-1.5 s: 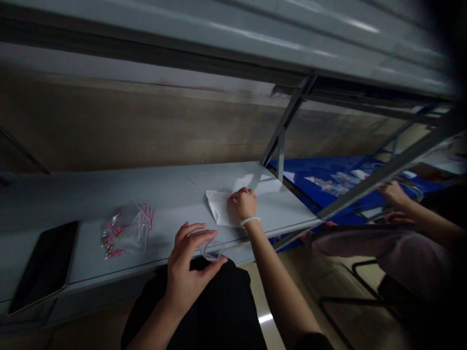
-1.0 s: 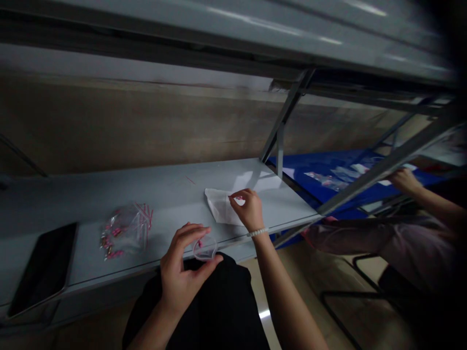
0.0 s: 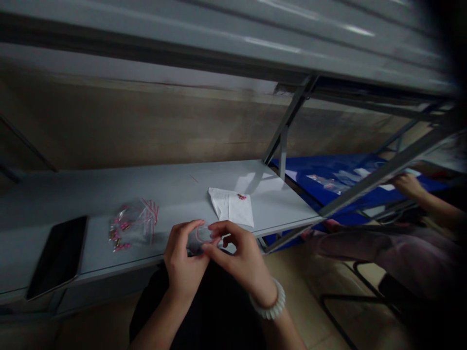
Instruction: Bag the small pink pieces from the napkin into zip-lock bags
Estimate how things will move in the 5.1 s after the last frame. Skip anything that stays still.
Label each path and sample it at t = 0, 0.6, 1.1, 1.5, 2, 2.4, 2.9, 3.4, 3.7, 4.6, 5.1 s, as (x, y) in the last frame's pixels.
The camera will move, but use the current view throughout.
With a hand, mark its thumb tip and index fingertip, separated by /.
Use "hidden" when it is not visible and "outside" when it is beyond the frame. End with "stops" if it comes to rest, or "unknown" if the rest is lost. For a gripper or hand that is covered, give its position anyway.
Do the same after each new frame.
small clear zip-lock bag: (202, 239) (198, 228) (201, 229) (198, 237) (198, 233) (198, 233) (201, 240) (196, 243) (196, 242) (198, 238) (187, 258)
left hand: (211, 236)/(203, 222) (191, 236)/(190, 228) (191, 237)/(189, 225) (188, 218)/(189, 217) (182, 221)/(184, 222) (186, 226)/(187, 213) (196, 232)/(200, 234) (186, 229)/(188, 236) (181, 228)/(182, 235) (182, 230)/(186, 234) (177, 244)/(187, 251)
right hand: (207, 242)/(210, 226) (214, 217)/(212, 213) (216, 213)/(216, 203) (207, 225)/(207, 208) (209, 222)/(214, 213) (209, 225)/(220, 227) (206, 233)/(218, 238) (206, 233)/(222, 241) (207, 232)/(225, 241) (211, 233)/(211, 226) (192, 249)/(191, 256)

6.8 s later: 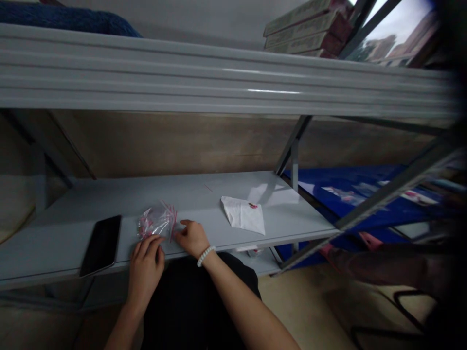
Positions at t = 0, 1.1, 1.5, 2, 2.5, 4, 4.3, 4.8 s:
small clear zip-lock bag: (205, 192) (214, 195) (202, 203) (205, 226) (201, 227) (208, 252) (208, 255) (211, 256)
left hand: (160, 249)/(166, 239) (187, 235)/(194, 228) (196, 216)/(202, 206) (196, 239)/(203, 235) unknown
right hand: (176, 235)/(178, 225) (210, 205)/(207, 200) (203, 211)/(200, 210) (212, 224)/(208, 224) (211, 229)/(205, 222) (204, 263)/(211, 259) (207, 256)/(210, 256) (207, 259)/(211, 259)

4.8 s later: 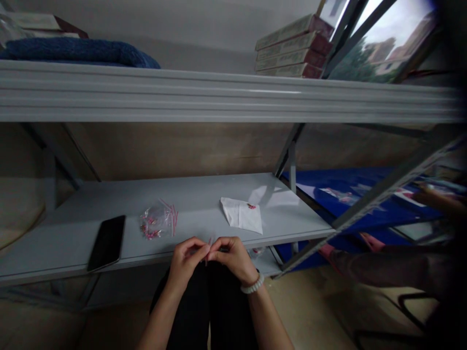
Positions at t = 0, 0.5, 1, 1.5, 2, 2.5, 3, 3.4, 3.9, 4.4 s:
left hand: (210, 245)/(209, 251) (206, 241)/(206, 243) (207, 240)/(207, 242) (207, 242)/(209, 249) (207, 246)/(211, 251) (205, 245)/(207, 251) (204, 245)/(204, 248) (213, 250)/(215, 227) (208, 246)/(210, 232) (205, 246)/(205, 229)
right hand: (205, 253)/(209, 255) (204, 247)/(205, 245) (205, 245)/(206, 247) (208, 251)/(207, 246) (209, 247)/(210, 250) (211, 241)/(213, 238) (220, 241)/(210, 242) (220, 243)/(210, 246) (211, 245)/(208, 242) (210, 245)/(207, 242)

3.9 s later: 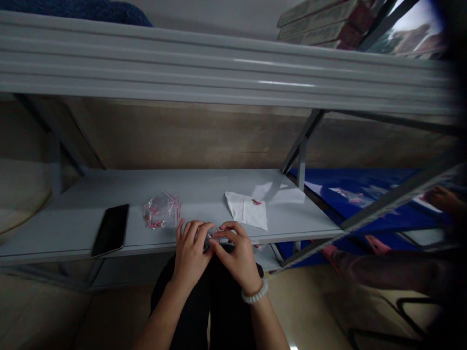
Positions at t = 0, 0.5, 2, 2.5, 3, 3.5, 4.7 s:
small clear zip-lock bag: (211, 237) (209, 234) (236, 227) (231, 226) (228, 227) stops
small pink piece: hidden hidden (257, 202) (265, 201) (237, 217) hidden hidden
left hand: (211, 240)/(214, 226) (209, 239)/(209, 223) (240, 230)/(243, 214) (236, 230)/(238, 213) (235, 229)/(234, 212) stops
right hand: (215, 239)/(212, 236) (214, 239)/(211, 236) (262, 203)/(260, 202) (265, 201)/(263, 201) (239, 219)/(237, 216) (267, 199)/(265, 199) (233, 217)/(231, 218)

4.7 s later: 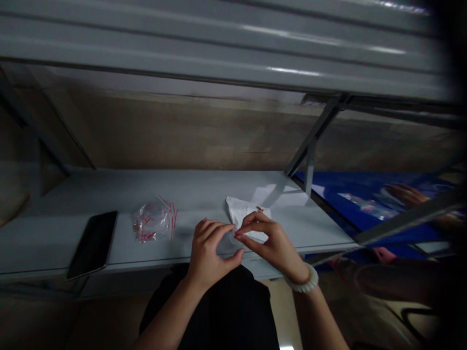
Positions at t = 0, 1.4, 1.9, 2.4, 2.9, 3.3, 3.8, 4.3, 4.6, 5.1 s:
small pink piece: hidden (262, 212) (246, 234) hidden hidden hidden hidden hidden hidden hidden
small pink piece: hidden hidden hidden (264, 213) (258, 225) (256, 229) hidden hidden hidden hidden
small pink piece: hidden hidden hidden hidden hidden hidden (258, 209) (256, 209) (258, 205) (245, 238)
right hand: (239, 235)/(236, 235) (265, 212)/(263, 212) (255, 236)/(249, 232) (265, 213)/(265, 213) (262, 225)/(260, 224) (261, 230)/(255, 226) (263, 211)/(257, 211) (259, 211)/(255, 211) (261, 207)/(258, 206) (248, 242)/(244, 239)

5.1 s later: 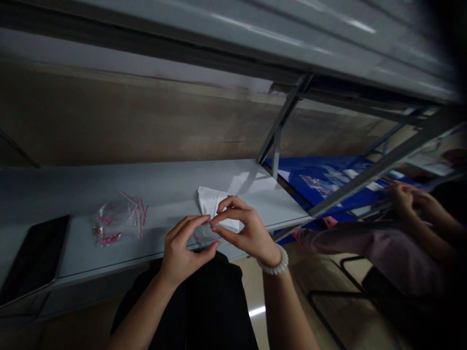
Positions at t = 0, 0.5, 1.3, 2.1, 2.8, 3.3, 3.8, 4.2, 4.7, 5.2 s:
small clear zip-lock bag: (205, 234) (205, 232) (203, 231) (196, 231) (192, 236) (185, 243) (187, 244) (182, 259) (179, 260) (175, 254)
small pink piece: (229, 197) (230, 197) (215, 205) hidden hidden hidden hidden hidden hidden hidden
left hand: (213, 238)/(212, 218) (208, 235)/(206, 215) (208, 234)/(208, 215) (201, 232)/(200, 213) (185, 226)/(185, 223) (171, 232)/(169, 241) (171, 236)/(169, 246) (178, 245)/(177, 256) (173, 249)/(169, 261) (161, 243)/(157, 255)
right hand: (213, 228)/(210, 226) (232, 194)/(231, 195) (223, 208)/(216, 204) (201, 230)/(207, 221) (203, 227)/(201, 219) (198, 232)/(200, 236) (202, 233)/(201, 231) (183, 248)/(184, 247) (185, 251)/(187, 254) (191, 246)/(194, 250)

